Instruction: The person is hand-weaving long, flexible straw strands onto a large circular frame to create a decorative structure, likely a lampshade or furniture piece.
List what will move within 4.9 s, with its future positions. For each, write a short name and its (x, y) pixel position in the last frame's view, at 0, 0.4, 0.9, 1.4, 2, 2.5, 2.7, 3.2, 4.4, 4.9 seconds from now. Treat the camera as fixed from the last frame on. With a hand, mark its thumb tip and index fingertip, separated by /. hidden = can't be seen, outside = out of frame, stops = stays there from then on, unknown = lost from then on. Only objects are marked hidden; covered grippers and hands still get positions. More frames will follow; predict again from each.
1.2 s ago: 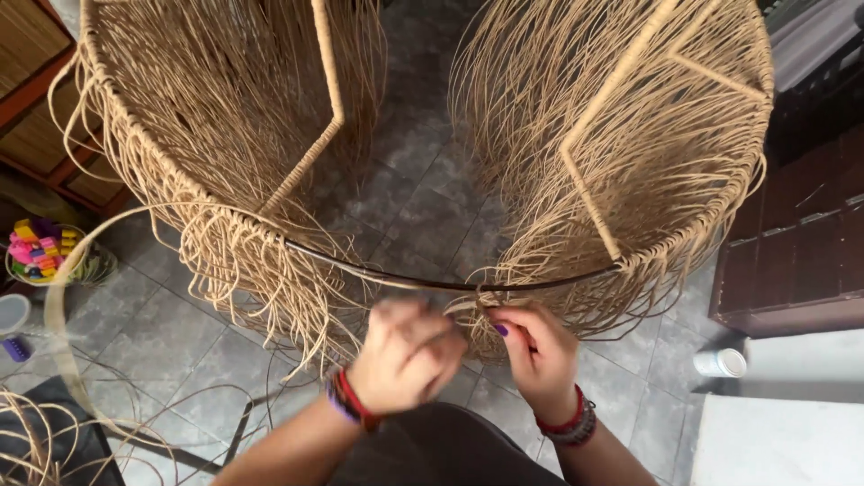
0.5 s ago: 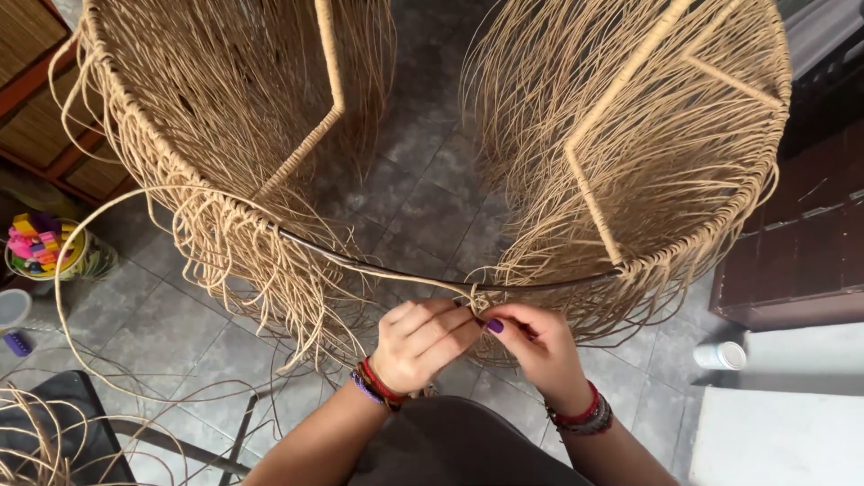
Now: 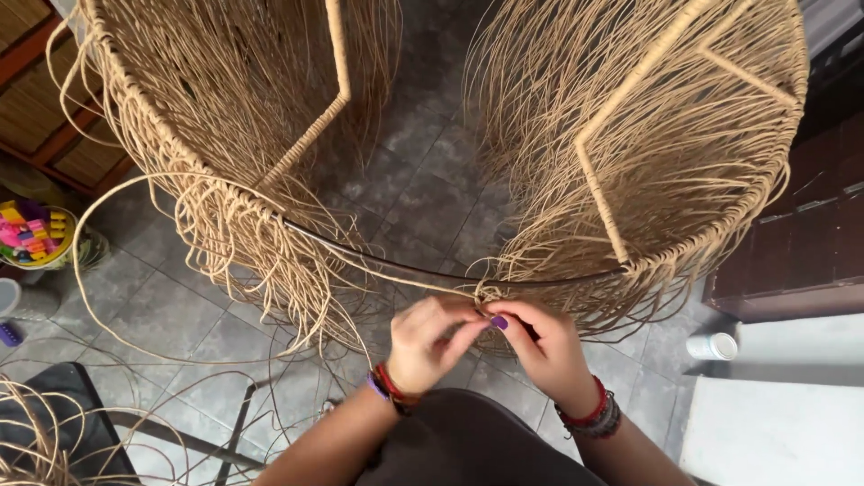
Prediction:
long tan straw strand: (405, 281) (403, 277) (395, 290) (407, 280) (409, 269) (417, 282) (422, 334) (406, 310) stops
left hand: (486, 321)/(478, 309) (480, 309)/(480, 300) (467, 305)/(474, 285) (484, 334)/(482, 330) (480, 337)/(481, 336) (468, 361)/(470, 371) (464, 382)/(460, 397) (460, 363)/(463, 378) (448, 357)/(440, 376) (455, 346)/(442, 368)
right hand: (501, 316)/(488, 307) (503, 314)/(496, 307) (486, 308)/(477, 306) (494, 307)/(490, 309) (485, 307)/(481, 305) (477, 311)/(474, 309) (474, 314)/(471, 313) (474, 312)/(472, 310) (467, 312)/(463, 314) (468, 307)/(459, 308)

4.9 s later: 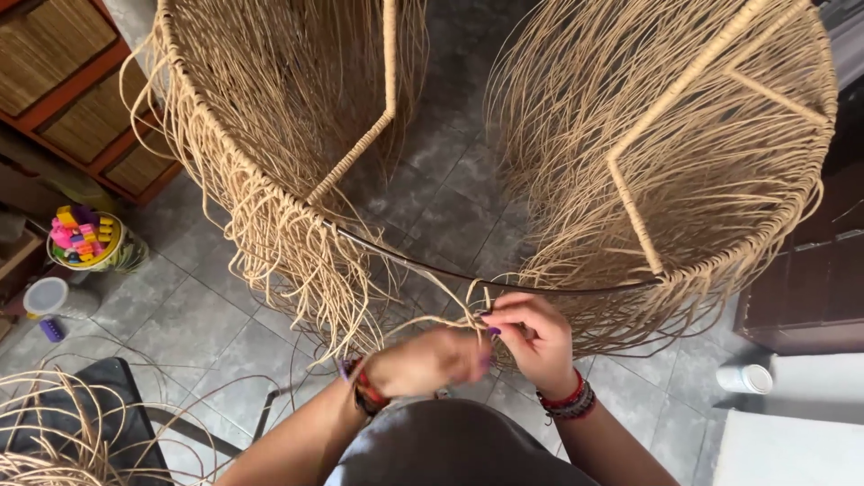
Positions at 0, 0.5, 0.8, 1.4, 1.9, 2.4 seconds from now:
long tan straw strand: (432, 319) (432, 320) (430, 336) (376, 233) (393, 203) (371, 287)
left hand: (481, 355)/(468, 377) (449, 370)/(444, 356) (463, 322)/(482, 318) (410, 188)/(418, 248) (429, 198)/(441, 251) (401, 296)/(410, 342)
right hand: (495, 317)/(487, 318) (498, 332)/(501, 323) (495, 325)/(492, 328) (481, 333)/(475, 370) (482, 352)/(472, 370) (499, 297)/(500, 279)

